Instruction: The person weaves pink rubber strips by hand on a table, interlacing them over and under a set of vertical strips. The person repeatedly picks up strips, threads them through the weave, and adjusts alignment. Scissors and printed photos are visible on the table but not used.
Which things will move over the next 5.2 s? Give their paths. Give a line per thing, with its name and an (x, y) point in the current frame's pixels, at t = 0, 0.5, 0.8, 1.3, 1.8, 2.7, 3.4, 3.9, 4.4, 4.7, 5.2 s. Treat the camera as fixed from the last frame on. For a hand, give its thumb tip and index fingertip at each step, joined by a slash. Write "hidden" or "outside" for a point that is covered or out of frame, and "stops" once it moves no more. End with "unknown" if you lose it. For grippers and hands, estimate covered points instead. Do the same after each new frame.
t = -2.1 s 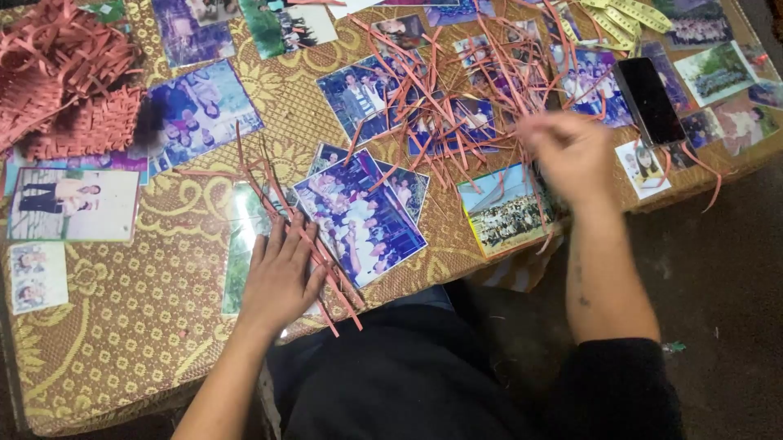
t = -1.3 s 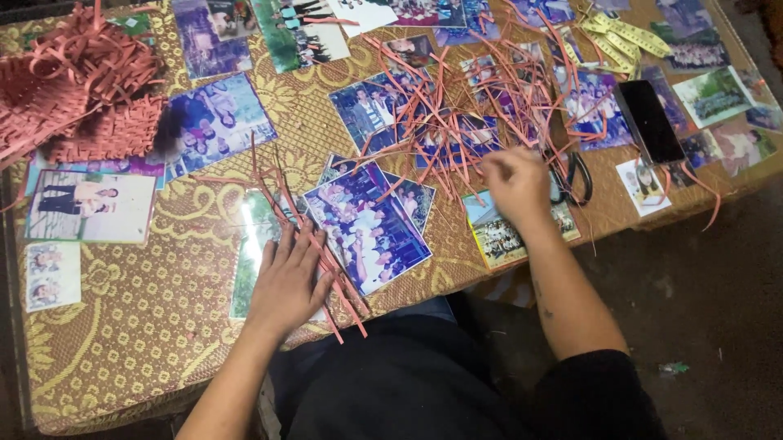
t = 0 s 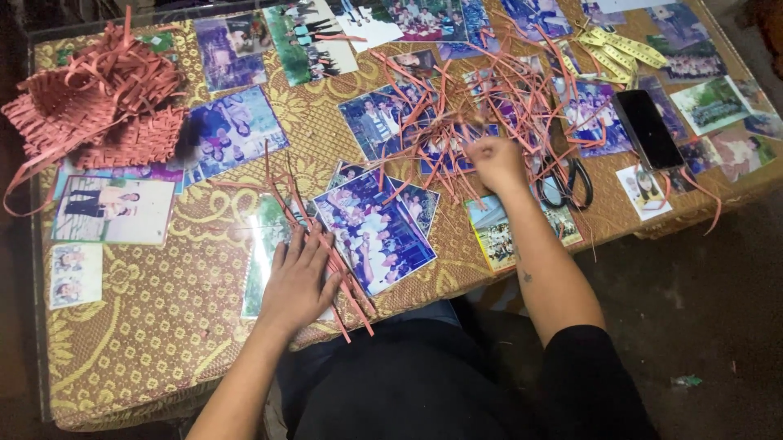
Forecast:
pink rubber strip: hidden hidden hidden hidden hidden hidden hidden (565, 69) (482, 74) (316, 209) (306, 245)
left hand: (342, 276)/(332, 236) (342, 273)/(332, 235) (342, 275)/(332, 235) (341, 276)/(332, 234) (343, 274)/(332, 235) (344, 274)/(332, 236) (343, 272)/(330, 232) (343, 273)/(331, 232) (342, 273)/(328, 234) (324, 283)/(309, 247) (321, 278)/(314, 241)
right hand: (466, 155)/(466, 157) (452, 162)/(454, 158) (440, 144)/(448, 149) (507, 108)/(515, 95) (482, 123)/(492, 120) (519, 14)/(502, 20) (494, 121)/(510, 109) (554, 73)/(556, 76) (492, 123)/(489, 113) (359, 245)/(344, 220) (331, 279)/(320, 259)

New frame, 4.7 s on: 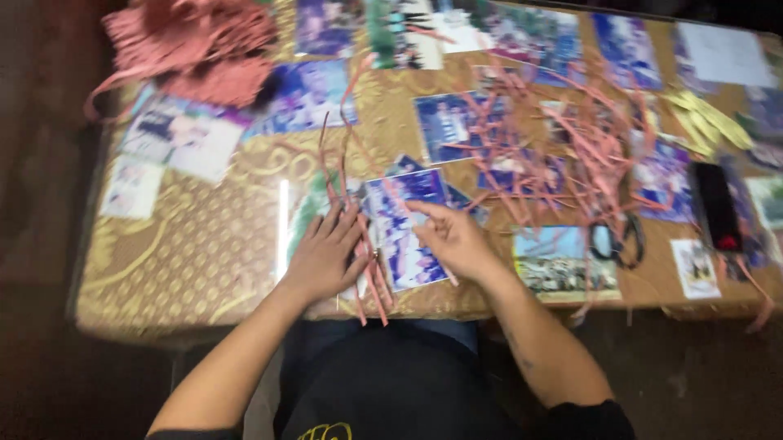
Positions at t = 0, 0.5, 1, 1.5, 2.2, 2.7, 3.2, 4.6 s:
pink rubber strip: (387, 186) (366, 217) (371, 225) (379, 239) (380, 230) stops
left hand: (370, 259)/(364, 220) (368, 253)/(370, 216) (377, 258)/(376, 220) (376, 258)/(381, 222) (382, 259)/(376, 222) (386, 259)/(379, 221) stops
right hand: (417, 232)/(409, 204) (380, 257)/(374, 234) (387, 263)/(380, 239) (387, 257)/(381, 236) (676, 188)/(669, 181) (682, 199)/(682, 196) (755, 151)/(754, 140) unknown

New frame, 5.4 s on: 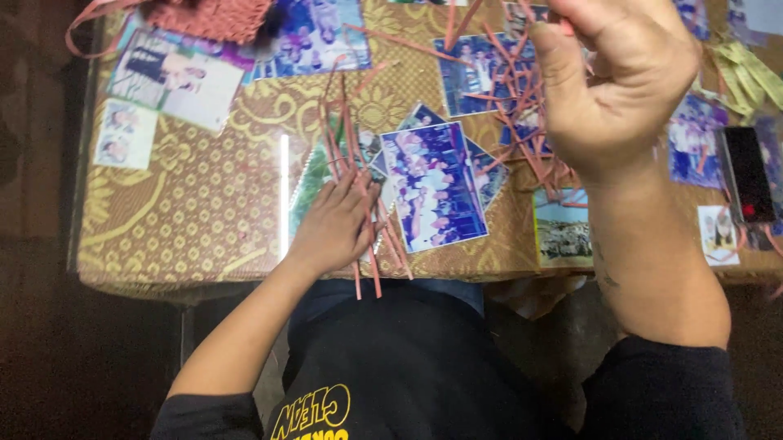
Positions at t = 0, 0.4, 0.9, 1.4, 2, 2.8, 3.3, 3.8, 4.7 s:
pink rubber strip: (465, 22) (392, 163) (381, 207) (394, 184) (464, 131) (370, 163) (389, 177) (376, 180) (377, 187)
right hand: (542, 22)/(548, 1) (395, 217)/(386, 210) (387, 273)/(385, 259) (421, 197)/(423, 190) (491, 176)/(490, 177) (385, 229)/(383, 214) (397, 220)/(396, 192) (385, 203)/(377, 189) (387, 216)/(382, 210)

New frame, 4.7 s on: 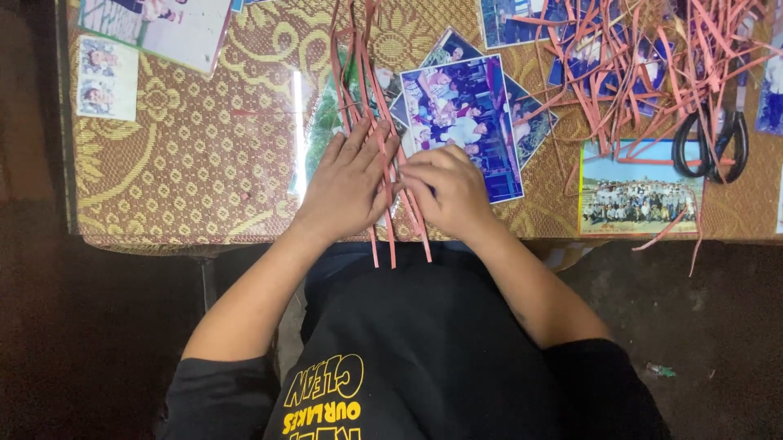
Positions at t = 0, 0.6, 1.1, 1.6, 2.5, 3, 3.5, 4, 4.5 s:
pink rubber strip: hidden hidden hidden hidden (441, 86) (426, 126) (415, 134) (408, 151) (411, 154)
left hand: (394, 186)/(396, 139) (393, 183)/(396, 137) (394, 181)/(403, 136) (391, 177)/(400, 133) (402, 187)/(400, 147) (399, 187)/(402, 141) (400, 186)/(413, 147) (404, 187)/(416, 149) (406, 190)/(421, 151)
right hand: (405, 177)/(399, 169) (400, 189)/(394, 162) (403, 188)/(399, 174) outside (457, 153)/(446, 119) (435, 178)/(432, 136) (430, 187)/(423, 151) (425, 188)/(420, 160) (561, 104)/(581, 72)

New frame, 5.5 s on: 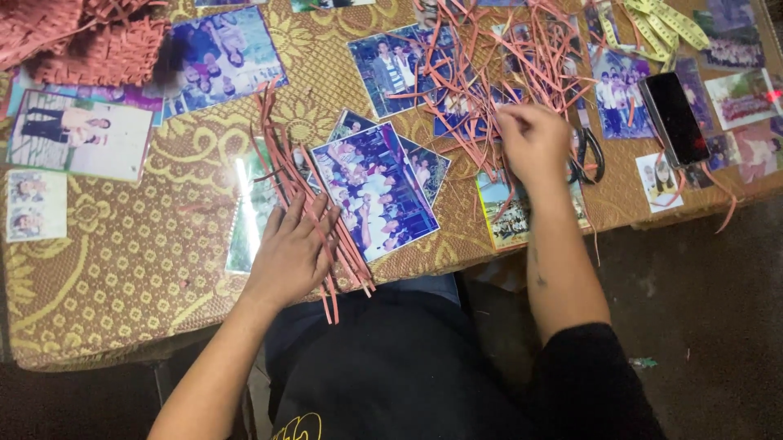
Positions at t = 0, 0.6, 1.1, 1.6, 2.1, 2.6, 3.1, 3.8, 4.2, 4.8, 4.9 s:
long pink rubber strip: (499, 128) (466, 120) (406, 205) (405, 180) (396, 168) (375, 165) (400, 179) (415, 189) (443, 216) (434, 195) (431, 199)
right hand: (499, 119)/(500, 113) (464, 103)/(456, 97) (380, 207)/(370, 197) (369, 177)/(366, 176) (355, 161)/(349, 159) (323, 170)/(321, 162) (342, 186)/(344, 171) (369, 185)/(356, 182) (362, 210)/(356, 207) (350, 191)/(342, 188) (351, 201)/(343, 199)

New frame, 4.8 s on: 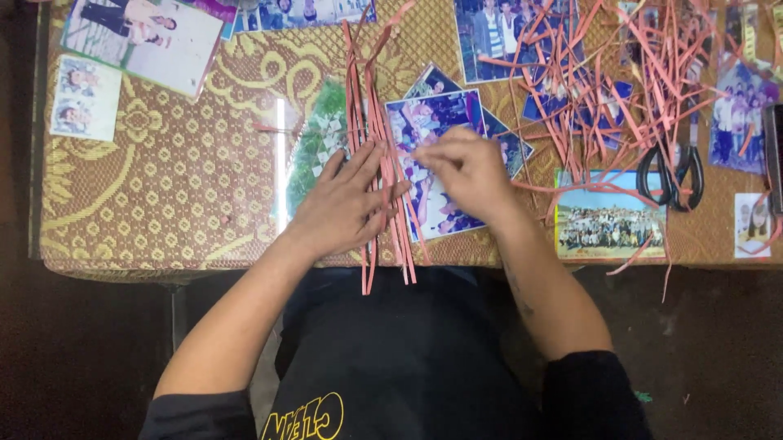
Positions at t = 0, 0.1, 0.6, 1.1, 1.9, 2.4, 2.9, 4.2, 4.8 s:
long pink rubber strip: (520, 185) (515, 188) (522, 210) (525, 214) (514, 171) (515, 169) (511, 162) (487, 139) (491, 141)
right hand: (424, 157)/(416, 152) (421, 169)/(413, 165) (425, 150)/(416, 149) (414, 132)/(402, 129) (415, 132)/(405, 132) (417, 133)/(407, 133) (412, 135)/(405, 134) (392, 127)/(390, 127) (389, 130)/(387, 126)

